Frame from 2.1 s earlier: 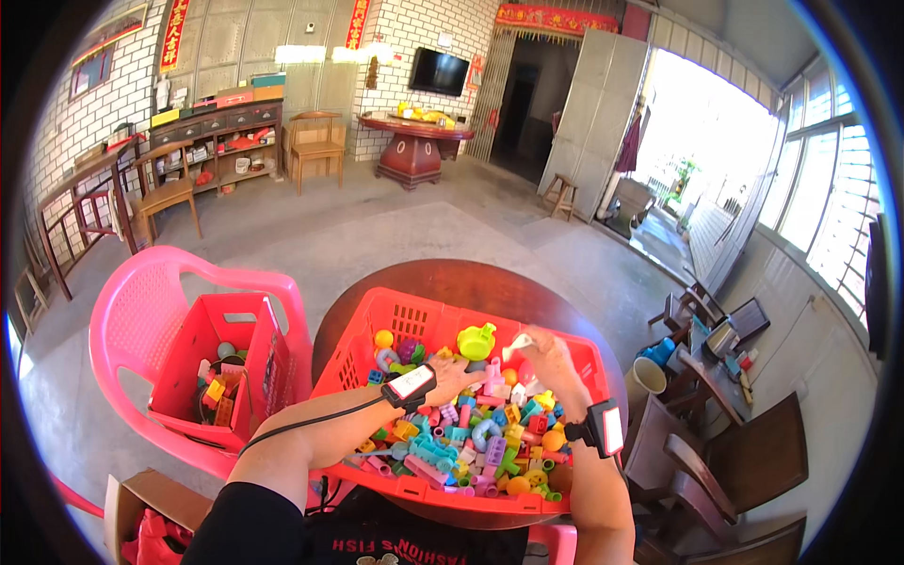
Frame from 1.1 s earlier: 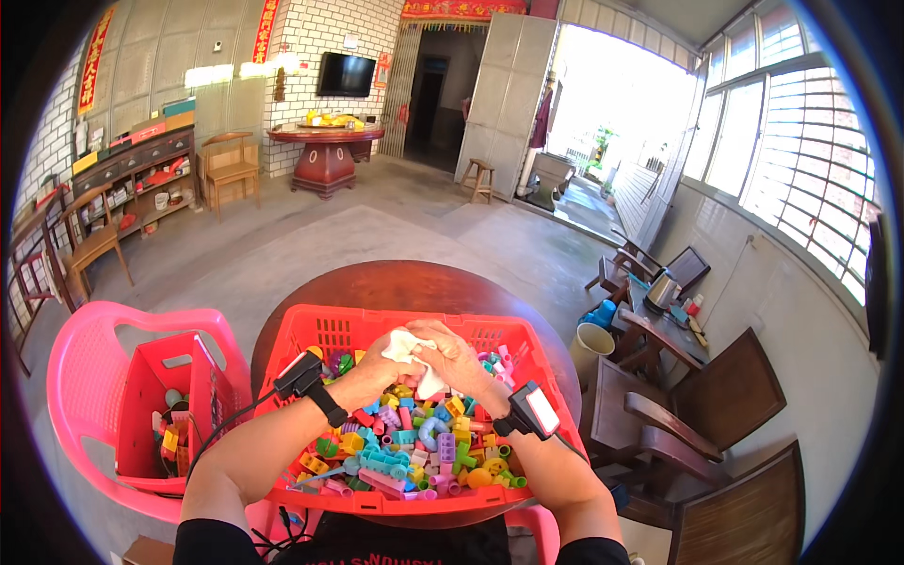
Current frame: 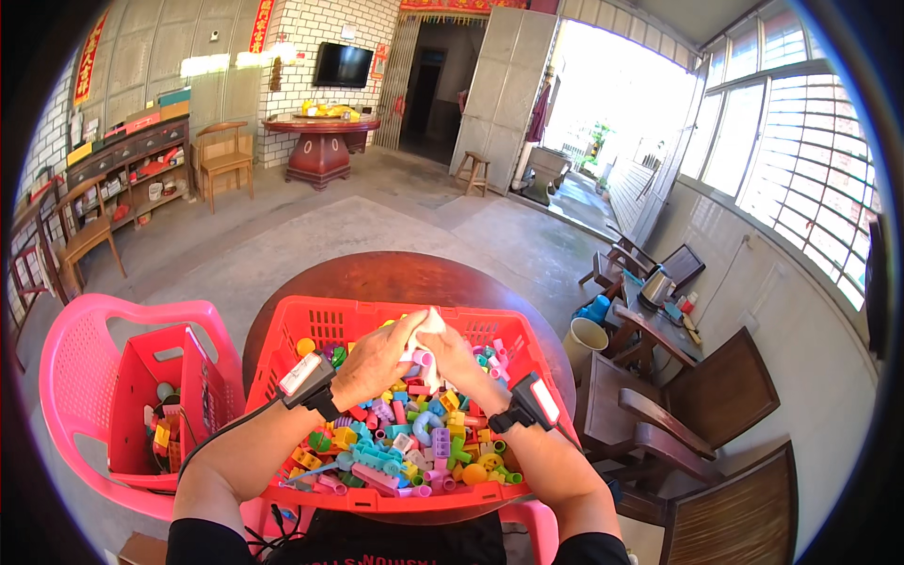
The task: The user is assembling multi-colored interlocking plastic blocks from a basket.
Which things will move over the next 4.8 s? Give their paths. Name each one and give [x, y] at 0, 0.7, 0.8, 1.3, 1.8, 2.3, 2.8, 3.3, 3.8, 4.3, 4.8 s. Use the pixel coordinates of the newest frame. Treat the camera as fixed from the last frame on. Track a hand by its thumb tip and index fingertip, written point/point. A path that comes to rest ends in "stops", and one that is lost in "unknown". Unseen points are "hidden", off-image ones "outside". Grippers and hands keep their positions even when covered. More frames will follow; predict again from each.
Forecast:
white cloth: [428, 331] [415, 333] [417, 330] [411, 339] [431, 333] [426, 342] [438, 336] [453, 329] [447, 340] [439, 360] [427, 347]
pink double-cross pipe block: [422, 359] [407, 350] [408, 351] [415, 359] [411, 354] [398, 337] [407, 328] [420, 327] [420, 338] [408, 326] [392, 322]
left hand: [410, 360]/[420, 314] [421, 369]/[423, 333] [421, 376]/[421, 333] [418, 365]/[422, 345] [415, 373]/[424, 323] [406, 344]/[403, 300] [415, 342]/[414, 312] [421, 344]/[417, 322] [417, 346]/[419, 329] [410, 332]/[399, 320] [395, 322]/[395, 311]
right hand: [420, 328]/[411, 328] [416, 335]/[415, 323] [417, 331]/[416, 320] [408, 342]/[413, 327] [418, 329]/[424, 316] [417, 341]/[414, 323] [422, 333]/[418, 320] [436, 329]/[439, 312] [431, 340]/[427, 340] [442, 360]/[422, 349] [451, 342]/[432, 331]

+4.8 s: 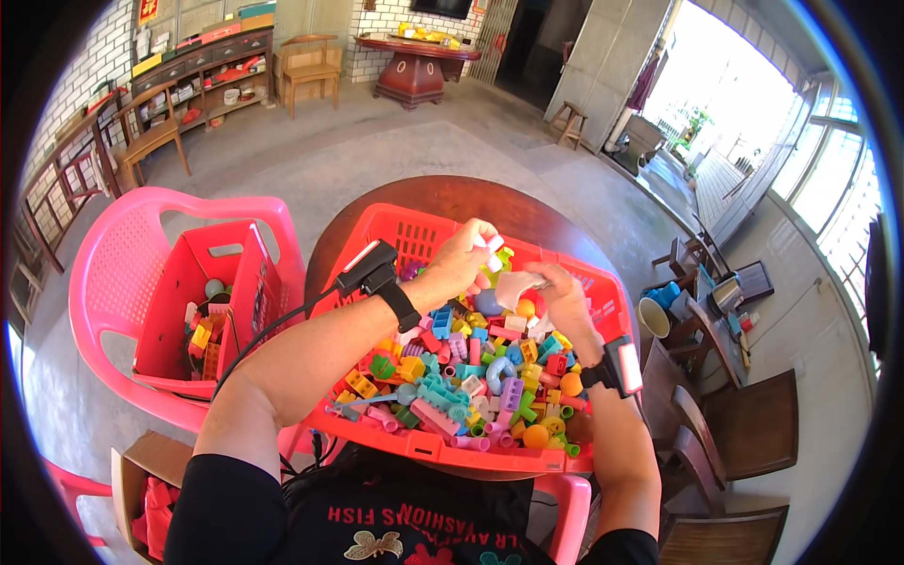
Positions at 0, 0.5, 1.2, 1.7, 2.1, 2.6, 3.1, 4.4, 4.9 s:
white cloth: [516, 288] [515, 286] [538, 307] [542, 305] [554, 290] [554, 290] [527, 293] [539, 273] [551, 293]
pink double-cross pipe block: [489, 253] [490, 246] [510, 281] [518, 277] [518, 263] [517, 265] [506, 275] [501, 279] [521, 288]
left hand: [494, 254]/[495, 242] [508, 250]/[507, 234] [507, 310]/[525, 244] [508, 291]/[521, 244] [513, 259]/[514, 237] [513, 265]/[522, 244] [503, 256]/[508, 252] [511, 243]/[523, 272] [526, 290]/[521, 280]
right hand: [542, 288]/[525, 272] [545, 283]/[528, 256] [522, 288]/[519, 268] [533, 293]/[524, 268] [547, 271]/[545, 253] [545, 266]/[545, 257] [520, 274]/[525, 277] [532, 267]/[532, 260] [556, 252]/[545, 259]

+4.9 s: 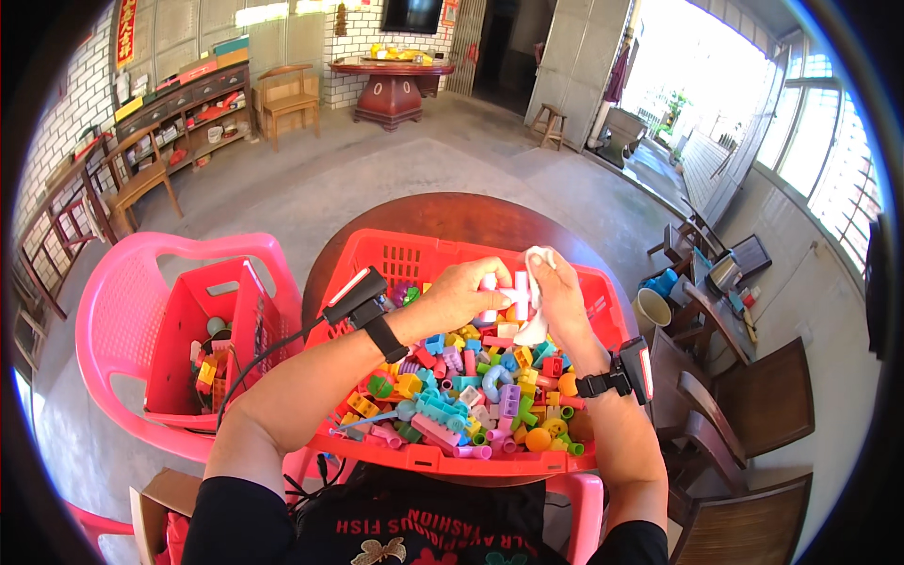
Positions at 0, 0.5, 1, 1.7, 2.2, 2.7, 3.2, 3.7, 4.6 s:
white cloth: [535, 297] [528, 289] [554, 287] [543, 285] [581, 296] [567, 314] [582, 292] [552, 296] [566, 286]
pink double-cross pipe block: [506, 295] [493, 278] [517, 267] [513, 283] [499, 280] [493, 284] [483, 279] [494, 278] [498, 298]
pink cross pipe block: hidden hidden hidden hidden hidden hidden [546, 273] [524, 273] [548, 245]
left hand: [510, 297]/[505, 288] [498, 267]/[503, 272] [514, 288]/[516, 278] [511, 290]/[509, 277] [491, 296]/[485, 282] [494, 295]/[497, 285] [489, 287]/[495, 267] [505, 283]/[509, 258] [509, 300]/[513, 281]
right hand: [535, 256]/[526, 264] [519, 267]/[511, 255] [548, 252]/[539, 252] [536, 255]/[536, 260] [573, 280]/[581, 282] [571, 328]/[573, 317] [557, 278]/[554, 270] [532, 280]/[536, 270] [554, 253]/[562, 250]

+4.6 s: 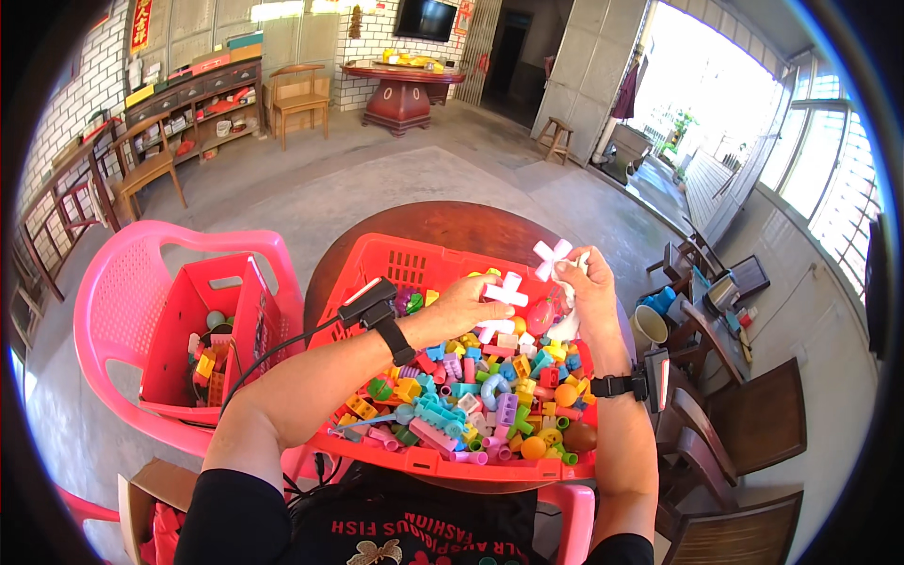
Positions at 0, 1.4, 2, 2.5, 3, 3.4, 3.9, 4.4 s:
white cloth: [568, 299] [573, 304] [537, 295] [504, 303] [530, 276] [547, 296] [548, 270] [540, 292]
pink double-cross pipe block: [501, 308] [499, 321] [490, 335] [491, 356] [497, 350] [494, 334] [505, 336] [489, 336]
pink cross pipe block: [552, 258] [545, 283] [514, 299] [520, 304] [525, 309] [537, 295] [539, 293] [524, 292]
left hand: [512, 310]/[517, 292] [516, 315]/[522, 317] [513, 323]/[515, 319] [527, 334]/[532, 330] [523, 335]/[517, 325] [520, 302]/[530, 299] [519, 285]/[542, 309] [514, 291]/[532, 312]
right hand: [558, 266]/[566, 264] [550, 284]/[546, 272] [525, 298]/[526, 259] [511, 289]/[519, 286] [543, 266]/[544, 259] [569, 258]/[531, 271] [555, 258]/[548, 269] [537, 271]/[536, 262]

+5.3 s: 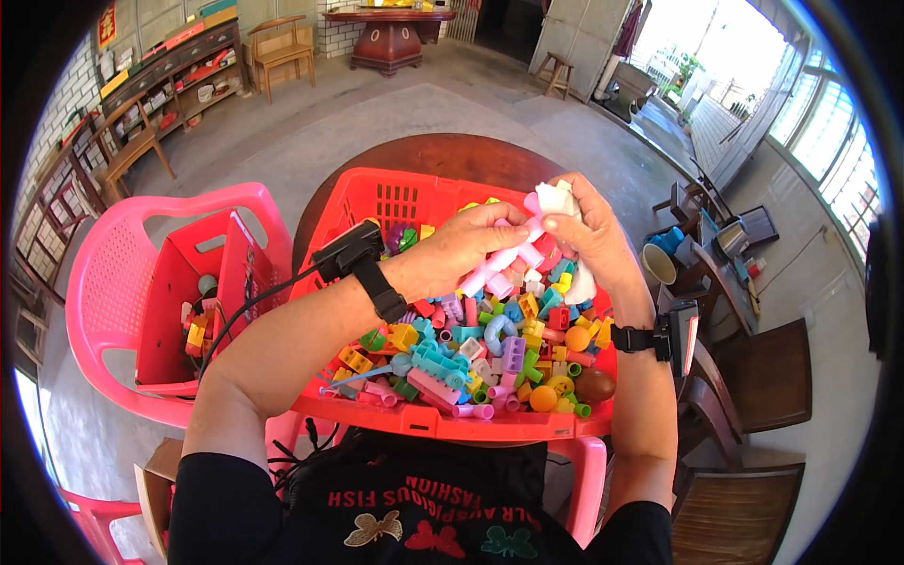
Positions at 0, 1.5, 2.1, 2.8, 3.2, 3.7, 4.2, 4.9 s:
white cloth: [562, 220] [576, 256] [597, 205] [585, 241] [585, 219] [590, 217] [591, 215] [581, 217]
pink double-cross pipe block: [501, 261] [487, 263] [487, 269] [498, 271] [495, 268] [493, 272] [487, 275] [484, 285]
pink cross pipe block: [538, 220] [508, 205] [511, 212] [531, 232] [531, 226] [531, 229] [525, 236] [528, 245]
pink cross pipe block: hidden hidden [596, 191] [552, 197] [565, 180] [570, 185] [563, 205] [556, 212]
left hand: [527, 233]/[533, 233] [513, 227]/[519, 224] [517, 227]/[525, 228] [530, 242]/[537, 246] [530, 235]/[535, 242] [533, 238]/[535, 246] [528, 245]/[524, 249] [532, 252]/[533, 260]
right hand: [546, 208]/[548, 204] [574, 253]/[582, 252] [596, 216]/[594, 198] [561, 221]/[562, 169] [564, 207]/[579, 155] [572, 202]/[581, 161] [565, 211]/[567, 193] [558, 219]/[561, 204]

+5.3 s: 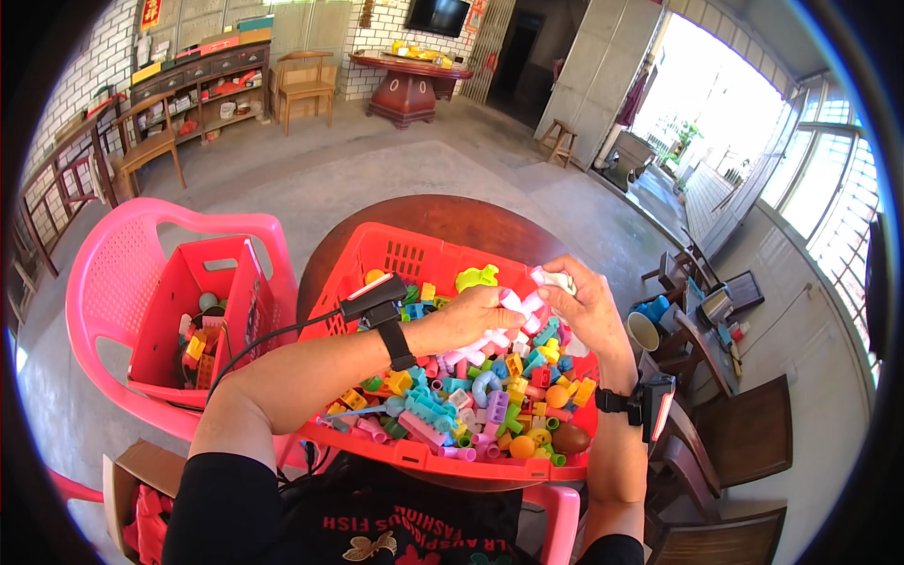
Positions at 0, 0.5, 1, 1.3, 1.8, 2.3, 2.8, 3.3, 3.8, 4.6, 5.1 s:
white cloth: [558, 285] [542, 274] [538, 275] [561, 271] [543, 281] [567, 271] [543, 275] [567, 284] [581, 292] [545, 276] [540, 284]
pink double-cross pipe block: [480, 343] [482, 350] [473, 351] [495, 348] [464, 355] [492, 336] [491, 350] [489, 321] [497, 324] [466, 361] [467, 350]
pink cross pipe block: [520, 309] [516, 307] [512, 314] [524, 313] [508, 311] [534, 305] [527, 312] [532, 288] [542, 297] [517, 322] [510, 322]
pink cross pipe block: [541, 282] [532, 284] [538, 293] [545, 292] [529, 281] [555, 288] [545, 293] [554, 266] [570, 282] [536, 303] [534, 304]
left hand: [523, 316]/[522, 322] [521, 317]/[517, 313] [512, 332]/[511, 305] [511, 339]/[529, 295] [517, 323]/[520, 336] [511, 336]/[517, 319] [505, 350]/[513, 329] [505, 317]/[515, 297] [512, 316]/[522, 298] [520, 338]/[519, 321] [521, 311]/[521, 330]
right hand: [540, 291]/[546, 277] [533, 275]/[541, 266] [529, 278]/[540, 280] [557, 265]/[550, 272] [526, 288]/[529, 274] [558, 265]/[563, 267] [534, 275]/[548, 276] [556, 273]/[556, 248] [584, 256]/[576, 260] [538, 272]/[545, 283] [529, 287]/[538, 289]

